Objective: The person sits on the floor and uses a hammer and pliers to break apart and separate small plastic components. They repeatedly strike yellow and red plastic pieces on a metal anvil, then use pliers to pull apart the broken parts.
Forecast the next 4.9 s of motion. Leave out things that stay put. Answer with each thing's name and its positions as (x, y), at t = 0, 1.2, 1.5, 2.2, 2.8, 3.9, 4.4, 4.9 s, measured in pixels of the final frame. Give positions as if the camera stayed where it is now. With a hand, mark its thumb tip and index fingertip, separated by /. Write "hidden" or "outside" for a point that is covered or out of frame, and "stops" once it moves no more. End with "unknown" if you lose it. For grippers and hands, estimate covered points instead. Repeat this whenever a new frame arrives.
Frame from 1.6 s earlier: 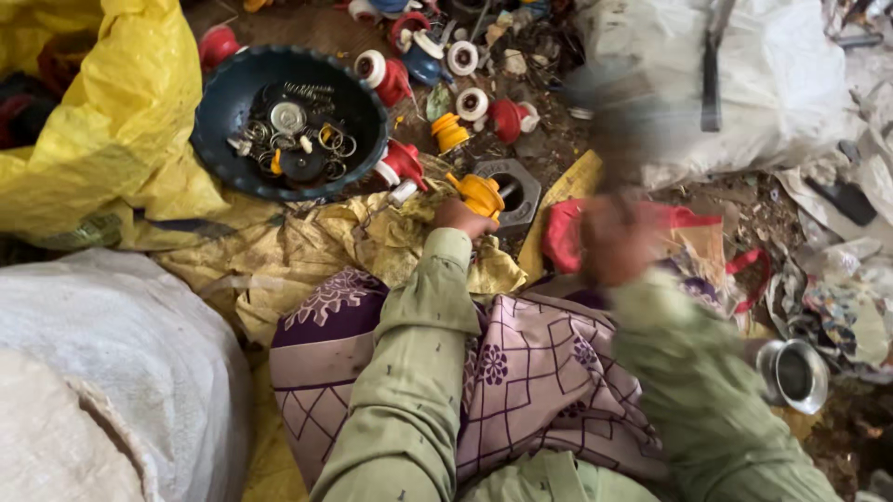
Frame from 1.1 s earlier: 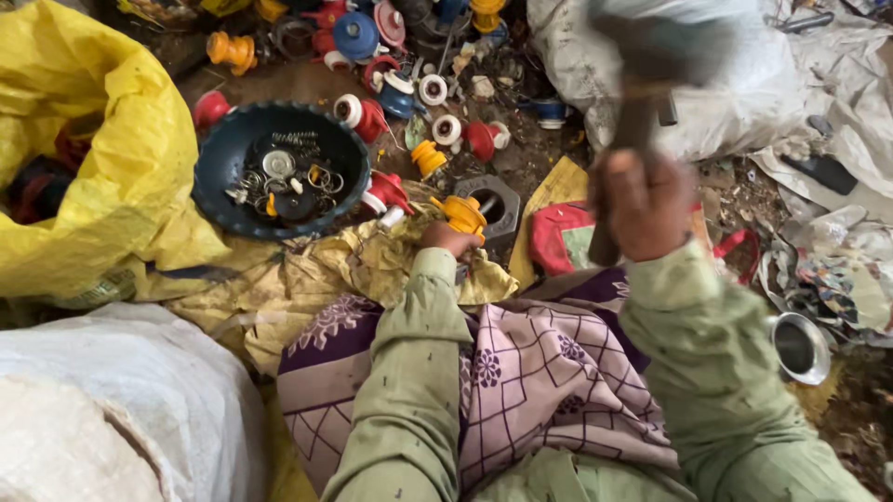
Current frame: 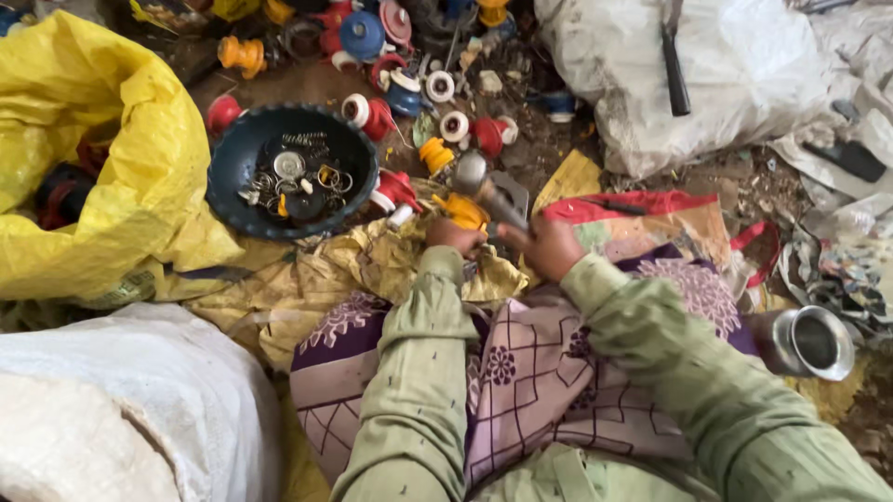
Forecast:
hammer with wooden handle: (487, 191) (492, 212) (567, 112) (600, 70) (534, 127) (485, 204) (647, 67) (538, 171)
left hand: (483, 243)/(465, 243) (482, 234)/(469, 241) (484, 235)/(469, 233) (480, 237)/(463, 237) (476, 231)/(457, 224) (470, 236)/(451, 230) (478, 223)/(471, 214) (484, 239)/(476, 241)
right hand: (503, 237)/(535, 250) (499, 241)/(529, 255) (567, 175)/(565, 195) (595, 151)/(586, 165) (546, 185)/(548, 204) (502, 227)/(527, 239) (637, 125)/(602, 160) (541, 215)/(549, 217)

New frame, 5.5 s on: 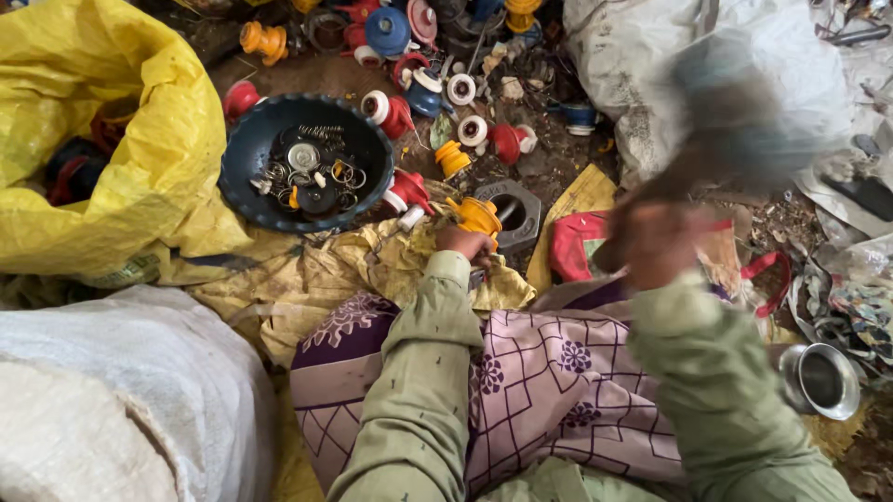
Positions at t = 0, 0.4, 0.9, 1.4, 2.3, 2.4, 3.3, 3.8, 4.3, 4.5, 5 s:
hammer with wooden handle: (712, 146) (571, 203) (514, 216) (664, 179) (579, 195) (574, 203) (551, 209) (658, 152) (541, 201) (693, 138) (545, 197)
left hand: (491, 244)/(486, 246) (489, 247)/(478, 239) (488, 239)/(479, 233) (488, 239)/(479, 228) (490, 237)/(466, 209) (493, 239)/(460, 210) (484, 241)/(457, 225) (489, 236)/(470, 226) (482, 231)/(462, 224) stops
right hand: (607, 213)/(602, 220) (573, 254)/(575, 257) (531, 246)/(551, 255) (618, 225)/(614, 232) (579, 225)/(581, 253) (567, 226)/(573, 253) (546, 232)/(551, 250) (635, 204)/(621, 217) (547, 241)/(557, 260) (656, 205)/(637, 214) (552, 230)/(560, 252)

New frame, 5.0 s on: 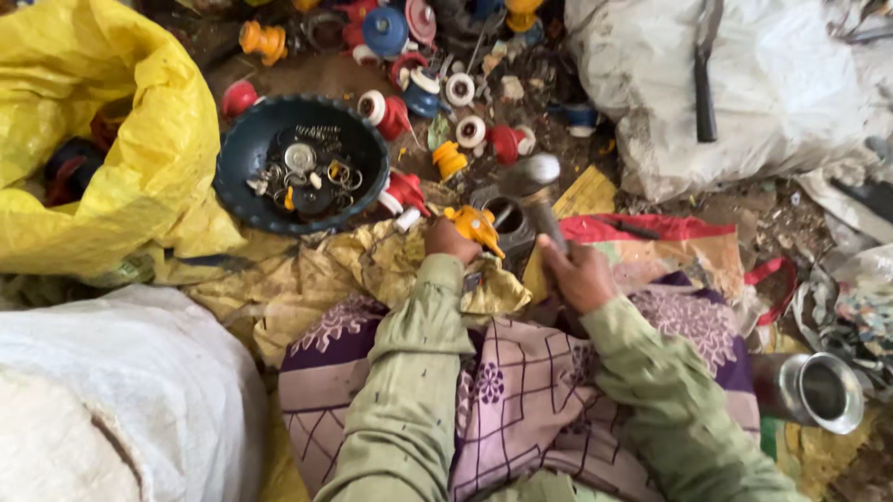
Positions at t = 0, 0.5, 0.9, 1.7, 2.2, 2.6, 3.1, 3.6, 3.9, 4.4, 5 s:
hammer with wooden handle: (539, 204) (503, 225) (721, 132) (725, 166) (589, 205) (623, 199) (649, 177) (541, 203) (622, 172) (551, 177) (569, 149)
yellow plastic flask stopper body: (474, 227) (470, 221) (481, 220) (483, 225) (480, 200) (470, 201) (490, 204) stops
left hand: (480, 242)/(458, 223) (479, 241)/(461, 230) (486, 242)/(465, 222) (486, 245)/(463, 221) (480, 224)/(463, 195) (481, 217)/(456, 204) (492, 224)/(465, 198) (489, 228)/(460, 196) (482, 234)/(465, 202) (485, 231)/(465, 181) (486, 231)/(468, 186)
right hand: (544, 239)/(553, 261) (511, 257)/(531, 263) (659, 190)/(640, 210) (644, 221)/(638, 223) (579, 237)/(577, 264) (608, 236)/(598, 258) (631, 224)/(611, 247) (537, 233)/(560, 255) (601, 221)/(595, 243) (552, 223)/(570, 243) (572, 205)/(581, 232)

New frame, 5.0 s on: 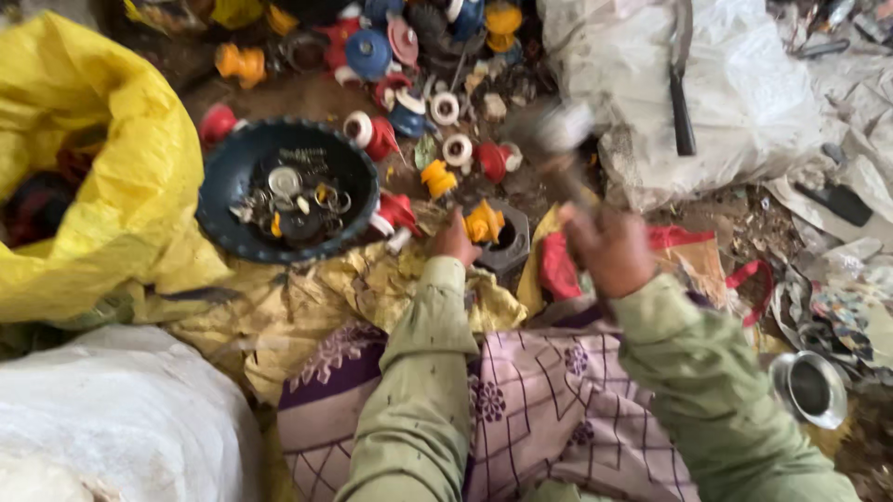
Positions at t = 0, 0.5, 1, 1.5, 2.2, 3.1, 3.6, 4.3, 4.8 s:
hammer with wooden handle: (562, 165) (509, 191) (504, 196) (598, 228) (585, 258) stops
yellow plastic flask stopper body: (483, 223) (480, 206) (480, 211) (485, 205) (480, 204) (479, 222) (474, 225) (456, 222) (468, 225)
left hand: (478, 247)/(457, 204) (479, 240)/(451, 201) (480, 244)/(455, 208) (484, 235)/(457, 183) (477, 224)/(461, 192) (487, 240)/(450, 219) (461, 225)/(452, 228) (469, 239)/(457, 234) (473, 248)/(453, 237)
right hand: (569, 219)/(578, 245) (522, 235)/(547, 255) (519, 227)/(550, 235) (592, 238)/(585, 263) (567, 253)/(570, 260) (569, 251)/(571, 257) (567, 251)/(571, 257) (580, 238)/(580, 245) (571, 246)/(574, 252)

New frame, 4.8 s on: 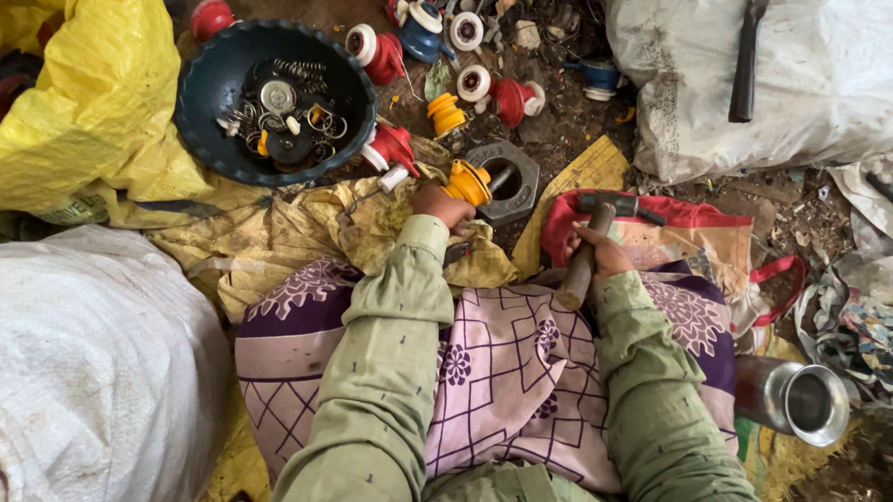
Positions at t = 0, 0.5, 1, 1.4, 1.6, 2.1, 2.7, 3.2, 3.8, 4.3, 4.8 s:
hammer with wooden handle: (594, 237) (576, 183) (549, 186) (513, 196) (553, 187) (532, 184) (533, 188) (511, 214) (527, 199) (663, 168) (567, 183)
left hand: (468, 210)/(450, 193) (473, 213)/(457, 207) (472, 212)/(460, 203) (472, 212)/(457, 205) (471, 209)/(458, 204) (474, 214)/(461, 209) (479, 217)/(462, 209) (479, 218)/(466, 217) (485, 215)/(472, 212) (481, 218)/(460, 208) (476, 218)/(456, 199)
right hand: (577, 225)/(579, 233) (565, 236)/(581, 216) (547, 232)/(567, 225) (513, 231)/(537, 237) (547, 230)/(564, 226) (530, 222)/(549, 230) (530, 229)/(550, 249) (514, 243)/(544, 246) (527, 232)/(550, 236) (603, 217)/(601, 227) (565, 213)/(568, 240)

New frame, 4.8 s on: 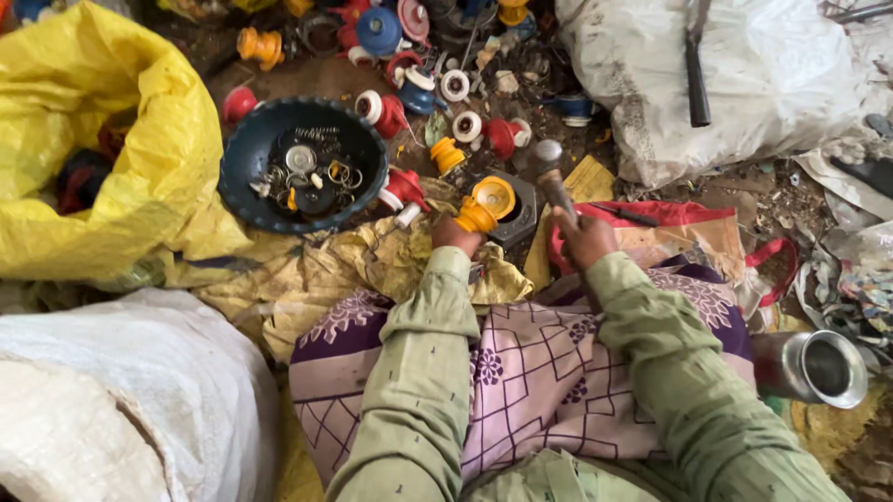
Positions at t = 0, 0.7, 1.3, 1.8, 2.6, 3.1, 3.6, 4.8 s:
hammer with wooden handle: (554, 188) (561, 253) (567, 239) (560, 225) stops
yellow plastic flask stopper body: (474, 218) (460, 257) (485, 249) (485, 249) (485, 249) (485, 249) (485, 249) (539, 241)
round yellow plastic cap: (493, 197) (493, 197) (505, 199) (514, 253) (62, 75) hidden hidden hidden
small metal spring: hidden hidden hidden (467, 264) (98, 148) (313, 219) (424, 256) hidden
left hand: (481, 237)/(460, 224) (444, 271)/(427, 235) (499, 197)/(484, 183) (487, 265)/(469, 255) (137, 140)/(148, 136) (425, 263)/(425, 239) (436, 254)/(427, 247) (535, 213)/(527, 201)
right hand: (558, 216)/(566, 241) (568, 242)/(588, 236) (579, 209)/(587, 203) (582, 207)/(579, 215) (595, 228)/(594, 231) (580, 234)/(581, 234) (595, 240)/(598, 239) (581, 194)/(542, 208)

